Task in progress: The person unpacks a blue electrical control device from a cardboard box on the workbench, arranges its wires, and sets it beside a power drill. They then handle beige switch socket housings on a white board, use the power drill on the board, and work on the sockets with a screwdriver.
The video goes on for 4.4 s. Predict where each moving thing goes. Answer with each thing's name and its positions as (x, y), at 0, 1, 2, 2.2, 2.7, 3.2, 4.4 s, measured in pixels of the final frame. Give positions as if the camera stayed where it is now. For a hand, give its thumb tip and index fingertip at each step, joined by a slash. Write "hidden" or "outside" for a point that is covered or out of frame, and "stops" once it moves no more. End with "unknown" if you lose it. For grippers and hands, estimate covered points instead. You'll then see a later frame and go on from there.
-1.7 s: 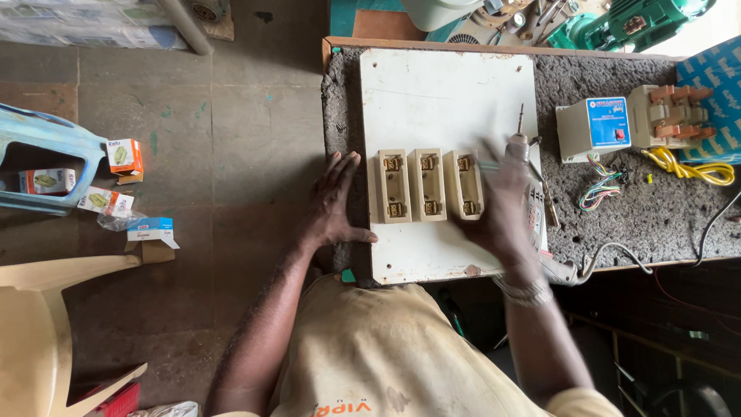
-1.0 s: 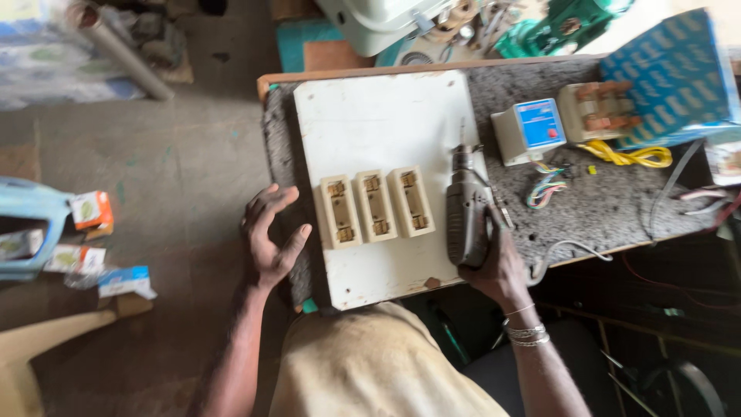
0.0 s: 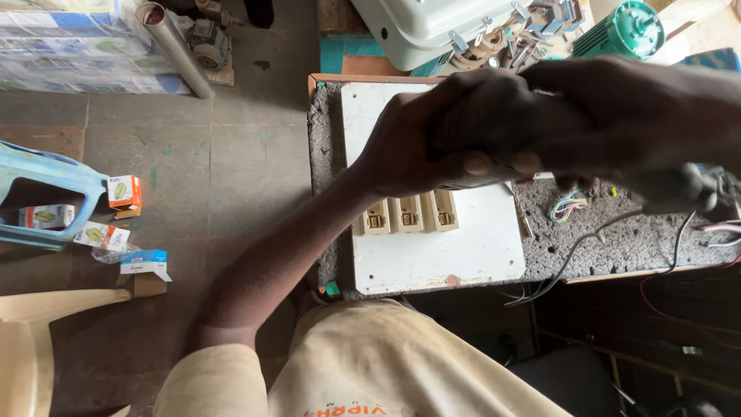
dark grey corded power drill: (498, 122) (422, 131) stops
left hand: (492, 178)/(493, 80) (411, 161)/(419, 95) (429, 148)/(415, 77) (431, 153)/(414, 86) (429, 152)/(415, 93) (433, 153)/(420, 98) (435, 154)/(422, 98)
right hand: (525, 169)/(512, 126) (424, 159)/(425, 132) (427, 171)/(420, 118) (425, 172)/(422, 132) (427, 173)/(427, 139) stops

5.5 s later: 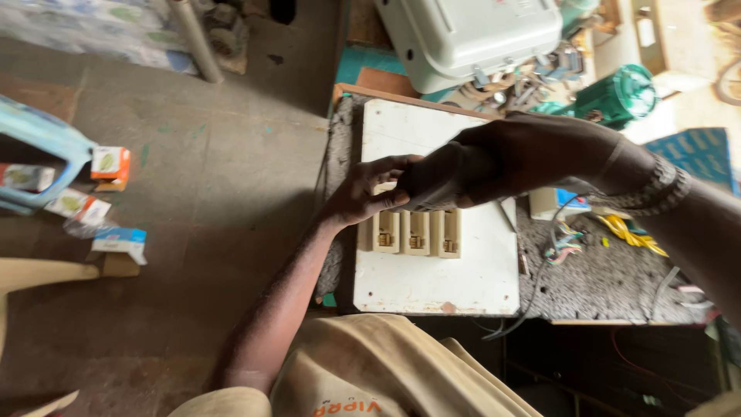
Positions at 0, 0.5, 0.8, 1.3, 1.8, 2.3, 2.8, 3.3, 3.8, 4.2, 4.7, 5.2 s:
dark grey corded power drill: (448, 174) (466, 172) (442, 177) (444, 177) (443, 177) (439, 178) (436, 178) (455, 160) (455, 161) stops
left hand: (409, 201)/(419, 159) (484, 200)/(451, 123) (427, 204)/(427, 143) (417, 197)/(427, 155) (408, 197)/(420, 155) (406, 220)/(414, 157) (404, 215)/(411, 161) (479, 203)/(469, 118) (469, 197)/(457, 128) (469, 205)/(458, 128) stops
right hand: (457, 208)/(427, 162) (450, 169)/(459, 152) (453, 165)/(471, 162) (448, 169)/(459, 156) (450, 169)/(463, 157) (460, 180)/(467, 155) (451, 188)/(463, 157) (445, 187)/(462, 161) (440, 187)/(461, 168) (446, 194)/(460, 161) stops

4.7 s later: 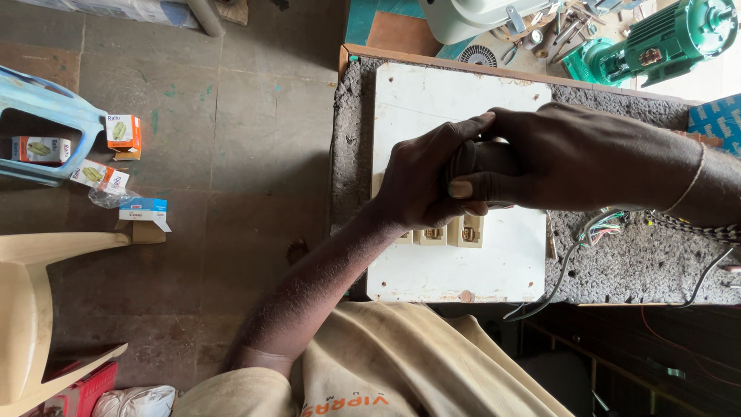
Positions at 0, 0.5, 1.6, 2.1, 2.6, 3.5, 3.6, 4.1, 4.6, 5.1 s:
dark grey corded power drill: (480, 161) (480, 165) (475, 168) (473, 169) (469, 172) (477, 165) (516, 150) (570, 205) (514, 218) (516, 222)
beige socket housing with brass contacts: (405, 237) hidden hidden hidden hidden (396, 211) stops
beige socket housing with brass contacts: (433, 234) (433, 234) (433, 234) (433, 234) (433, 234) (433, 234) (433, 234) (433, 234) (433, 234) (433, 206)
beige socket housing with brass contacts: (469, 228) (469, 228) (469, 228) (469, 228) (469, 228) (469, 228) (469, 228) (469, 228) (469, 228) (469, 204)
left hand: (493, 213)/(486, 115) (491, 217)/(485, 118) (488, 216)/(478, 118) (487, 218)/(474, 121) (488, 223)/(469, 129) (394, 251)/(385, 177) (393, 248)/(379, 180) (395, 249)/(378, 183) (395, 247)/(381, 182) (394, 246)/(386, 181)
right hand: (467, 202)/(491, 158) (465, 206)/(487, 157) (460, 207)/(485, 158) (463, 206)/(487, 156) (465, 212)/(484, 154) (514, 204)/(502, 150) (555, 197)/(538, 132) (560, 241)/(605, 202) (508, 265)/(531, 227) (417, 254)/(404, 225)

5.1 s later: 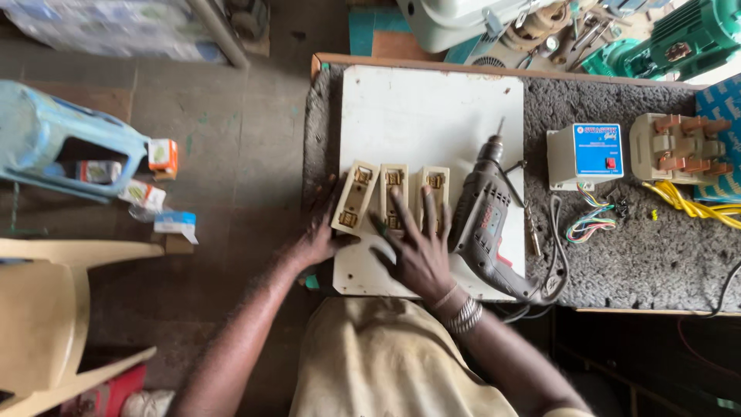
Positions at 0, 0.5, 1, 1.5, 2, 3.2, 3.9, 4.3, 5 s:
beige socket housing with brass contacts: (394, 197) (427, 156) stops
beige socket housing with brass contacts: (434, 196) (458, 183) stops
left hand: (365, 241)/(351, 175) (368, 243)/(347, 175) (331, 205)/(367, 143) (336, 228)/(368, 149) (340, 236)/(364, 151) (344, 218)/(360, 138) (341, 226)/(359, 138) (351, 248)/(327, 170) (356, 249)/(324, 182)
right hand: (392, 250)/(373, 220) (396, 191)/(406, 149) (349, 242)/(378, 190) (345, 249)/(380, 194) (350, 241)/(381, 193) (362, 235)/(380, 190) (368, 237)/(381, 195) (400, 242)/(400, 192) (389, 239)/(383, 202)

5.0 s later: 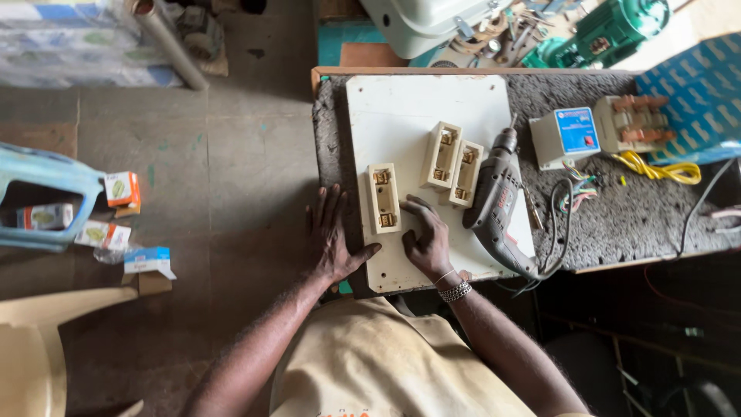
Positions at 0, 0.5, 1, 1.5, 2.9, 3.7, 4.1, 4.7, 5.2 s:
dark grey corded power drill: (497, 200) (497, 200) (497, 200) (497, 200) (497, 200) (498, 197) (496, 194) (558, 235) (523, 140)
left hand: (384, 248)/(343, 189) (386, 234)/(357, 192) (386, 229)/(360, 193) (387, 230)/(359, 193) (382, 230)/(354, 194) (382, 232)/(353, 196) (387, 249)/(358, 194) (526, 287)/(600, 273) (528, 202)/(512, 95)
right hand: (412, 233)/(403, 199) (399, 235)/(404, 197) (626, 169)/(632, 161) (604, 154)/(610, 158) (517, 95)/(514, 95) (469, 232)/(540, 176) (468, 236)/(519, 191) (570, 322)/(653, 212) (542, 170)/(505, 91)

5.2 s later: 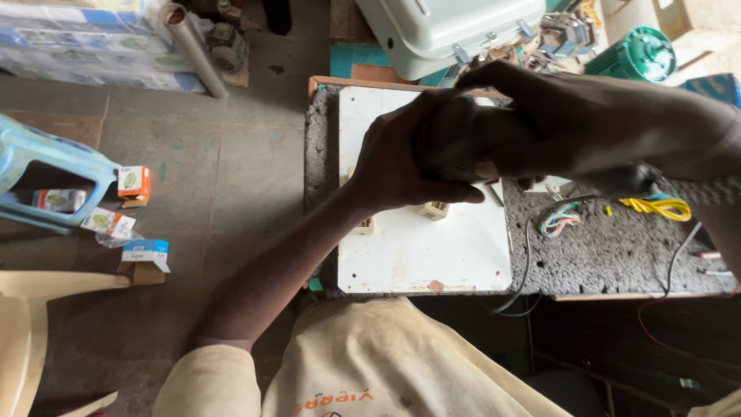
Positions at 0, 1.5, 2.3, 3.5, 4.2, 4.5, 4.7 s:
dark grey corded power drill: (469, 139) (394, 170) (393, 173) (394, 176) (549, 195) (549, 201) (497, 205)
beige socket housing with brass contacts: (362, 220) (362, 220) (362, 220) (362, 220) (362, 220) (359, 202) (359, 202)
left hand: (476, 201)/(463, 98) (397, 192)/(398, 148) (391, 191)/(396, 153) (400, 187)/(393, 157) (379, 213)/(364, 130) (367, 248)/(347, 163) (368, 244)/(344, 160)
right hand: (484, 168)/(460, 95) (392, 176)/(382, 126) (398, 184)/(386, 147) (400, 180)/(383, 159) (601, 244)/(586, 168) (554, 252)/(583, 207) (508, 263)/(518, 222)

